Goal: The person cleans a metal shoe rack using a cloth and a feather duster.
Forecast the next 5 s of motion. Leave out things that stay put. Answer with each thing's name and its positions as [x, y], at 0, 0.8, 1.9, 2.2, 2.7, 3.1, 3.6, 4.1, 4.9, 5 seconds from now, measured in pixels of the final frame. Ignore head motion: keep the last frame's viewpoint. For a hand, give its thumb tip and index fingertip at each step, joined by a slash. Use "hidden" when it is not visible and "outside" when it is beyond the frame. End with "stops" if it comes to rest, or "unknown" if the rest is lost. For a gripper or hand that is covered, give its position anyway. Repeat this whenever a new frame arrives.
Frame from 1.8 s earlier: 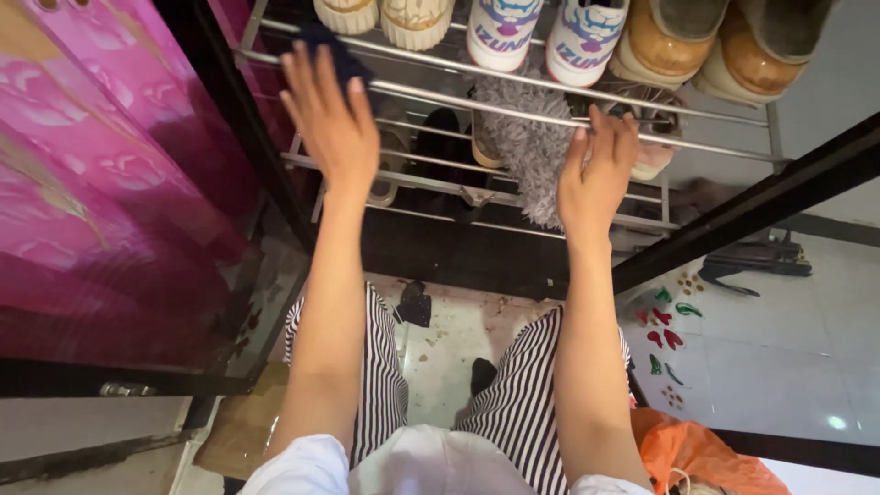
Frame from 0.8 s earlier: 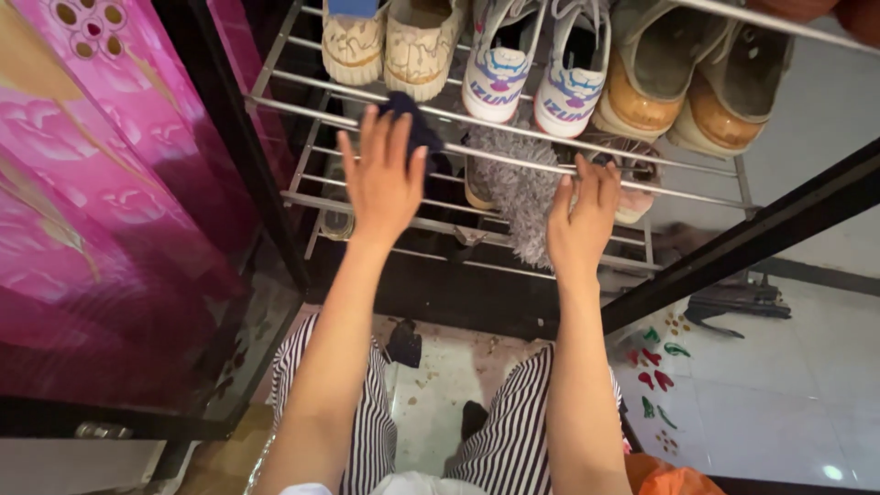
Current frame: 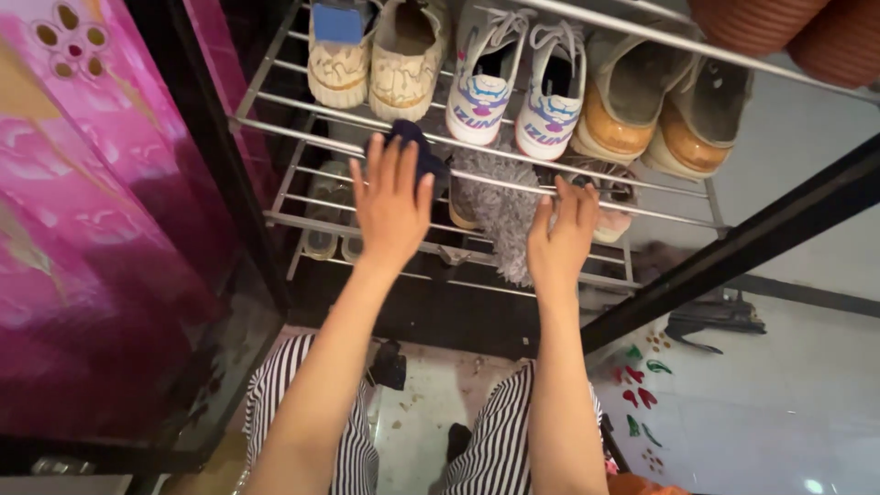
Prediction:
dark navy cloth: [417, 146] [335, 134] [387, 139] [290, 122] [427, 156] [406, 149] [324, 134] [459, 166] [330, 135] [372, 144]
left hand: [427, 176]/[409, 145] [348, 149]/[316, 123] [391, 161]/[371, 134] [296, 147]/[277, 119] [429, 188]/[417, 152] [410, 172]/[391, 140] [337, 158]/[309, 128] [455, 201]/[446, 160] [337, 158]/[309, 127] [376, 169]/[352, 136]

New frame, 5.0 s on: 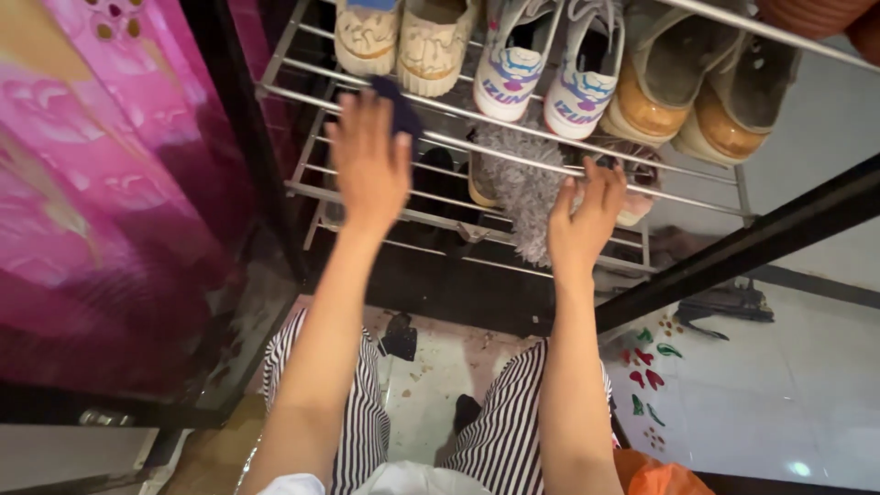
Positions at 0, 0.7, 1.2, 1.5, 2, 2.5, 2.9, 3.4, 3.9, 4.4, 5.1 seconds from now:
dark navy cloth: [400, 107] [366, 102] [419, 112] [478, 142] [384, 103] [396, 106] [493, 140] [392, 107] [437, 133] [452, 142] [450, 131]
left hand: [402, 134]/[380, 98] [380, 121]/[353, 95] [418, 132]/[393, 102] [479, 171]/[468, 133] [389, 121]/[366, 95] [399, 129]/[379, 101] [484, 175]/[482, 134] [395, 133]/[373, 97] [431, 154]/[414, 118] [446, 163]/[433, 125] [444, 155]/[431, 117]

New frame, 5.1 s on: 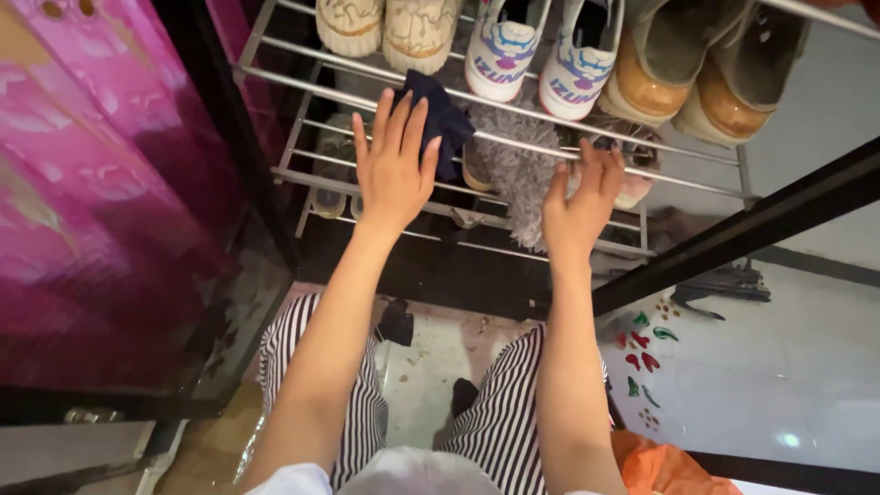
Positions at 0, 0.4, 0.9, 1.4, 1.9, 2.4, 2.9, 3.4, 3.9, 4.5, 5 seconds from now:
dark navy cloth: [440, 115] [359, 90] [400, 101] [365, 95] [409, 107] [349, 94] [454, 124] [320, 83] [400, 98] [357, 92] [466, 125]
left hand: [434, 141]/[420, 102] [359, 103]/[336, 73] [397, 121]/[381, 87] [360, 115]/[338, 79] [402, 127]/[390, 93] [339, 110]/[320, 76] [446, 150]/[434, 110] [314, 99]/[292, 71] [390, 125]/[376, 93] [358, 111]/[333, 83] [442, 152]/[451, 123]

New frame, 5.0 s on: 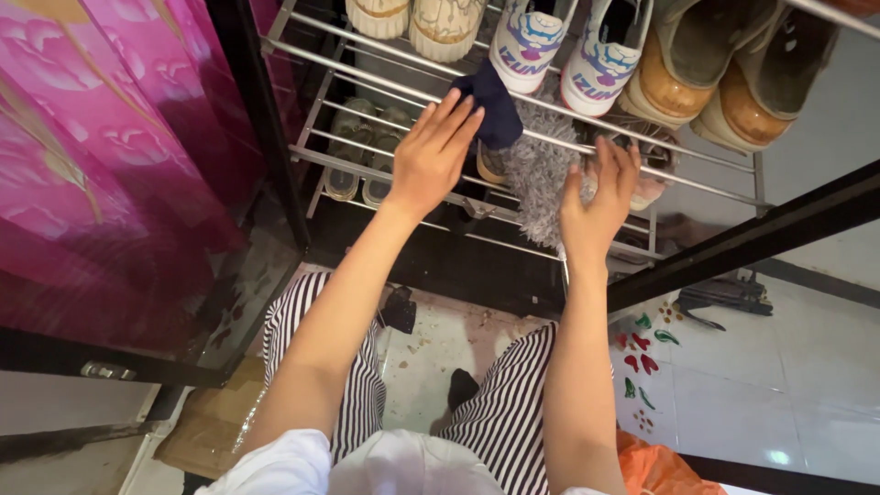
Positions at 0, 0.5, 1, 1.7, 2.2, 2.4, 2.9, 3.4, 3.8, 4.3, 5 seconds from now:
dark navy cloth: [492, 110] [467, 133] [375, 113] [386, 122] [399, 133] [403, 136] [409, 138] [397, 160] [394, 194] [364, 222] [362, 226]
grey fluffy duster with metal handle: [536, 170] [536, 170] [536, 168] [524, 170] [526, 171] [527, 171] [511, 168] [448, 160] [470, 153] [416, 163] [408, 159]
left hand: [466, 136]/[478, 108] [443, 154]/[447, 142] [355, 116]/[355, 108] [367, 123]/[368, 115] [378, 129]/[379, 120] [380, 129]/[383, 122] [383, 132]/[388, 127] [366, 142]/[364, 137] [352, 175]/[352, 165] [354, 195]/[353, 198] [351, 203]/[349, 204]
right hand: [575, 169]/[598, 141] [554, 209]/[584, 182] [545, 226]/[563, 199] [530, 224]/[550, 198] [530, 240]/[551, 209] [534, 243]/[553, 210] [522, 234]/[540, 203] [482, 215]/[489, 183] [494, 205]/[506, 180] [445, 223]/[446, 193] [432, 232]/[438, 201]

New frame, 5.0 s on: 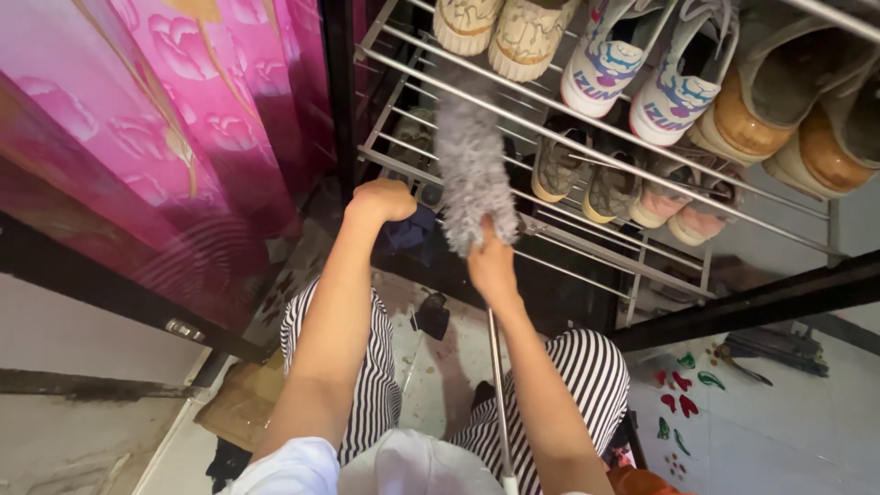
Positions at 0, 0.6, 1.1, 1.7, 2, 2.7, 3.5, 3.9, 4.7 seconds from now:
dark navy cloth: [408, 228] [406, 231] [397, 238] [404, 238] [394, 242] [401, 238] [396, 245] [397, 241] [389, 244]
grey fluffy duster with metal handle: [473, 168] [510, 172] [430, 170] [455, 172] [423, 171] [454, 184] [438, 186] [468, 181] [420, 184]
left hand: [402, 204]/[399, 205] [404, 204]/[400, 204] [403, 207]/[401, 206] [404, 206]/[400, 207] [404, 207]/[402, 207] [408, 202]/[402, 168] [400, 204]/[394, 167] [399, 204]/[399, 166] [397, 204]/[394, 198]
right hand: [477, 243]/[486, 212] [506, 235]/[519, 207] [452, 250]/[456, 221] [463, 249]/[466, 212] [440, 259]/[445, 227] [461, 269]/[471, 240] [450, 277]/[459, 249] [477, 266]/[487, 241] [454, 275]/[450, 282]

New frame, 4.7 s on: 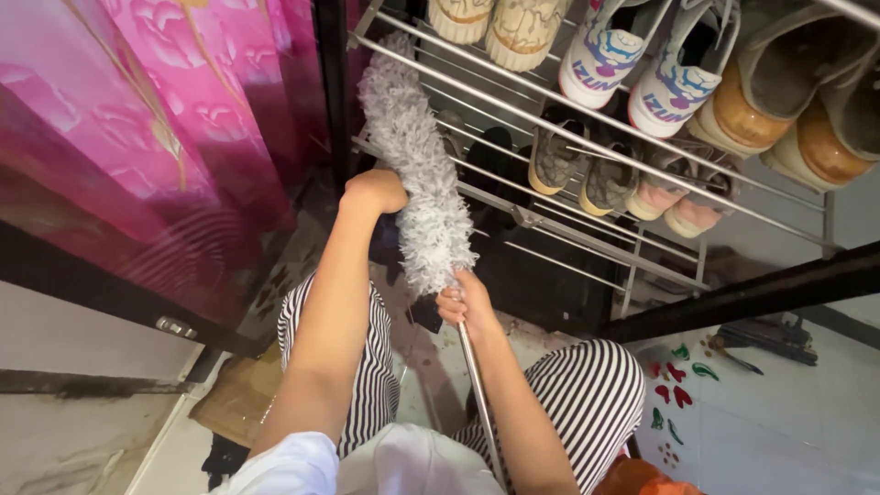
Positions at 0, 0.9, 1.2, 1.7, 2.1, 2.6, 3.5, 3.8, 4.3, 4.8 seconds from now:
grey fluffy duster with metal handle: [419, 176] [435, 182] [490, 184] [476, 171] [472, 154] [420, 160] [428, 172] [463, 175] [415, 174] [428, 184]
left hand: [396, 196]/[392, 190] [398, 192]/[398, 163] [402, 197]/[407, 151] [403, 197]/[406, 155] [404, 197]/[405, 155] [395, 193]/[387, 170] [394, 193]/[390, 164] [390, 192]/[385, 153] [385, 189]/[382, 185] [389, 190]/[387, 187]
right hand: [453, 268]/[449, 275] [461, 269]/[456, 274] [503, 270]/[496, 274] [488, 248]/[485, 236] [475, 216]/[488, 193] [437, 240]/[441, 216] [448, 265]/[453, 236] [479, 257]/[473, 256] [438, 273]/[440, 246] [455, 276]/[449, 276]

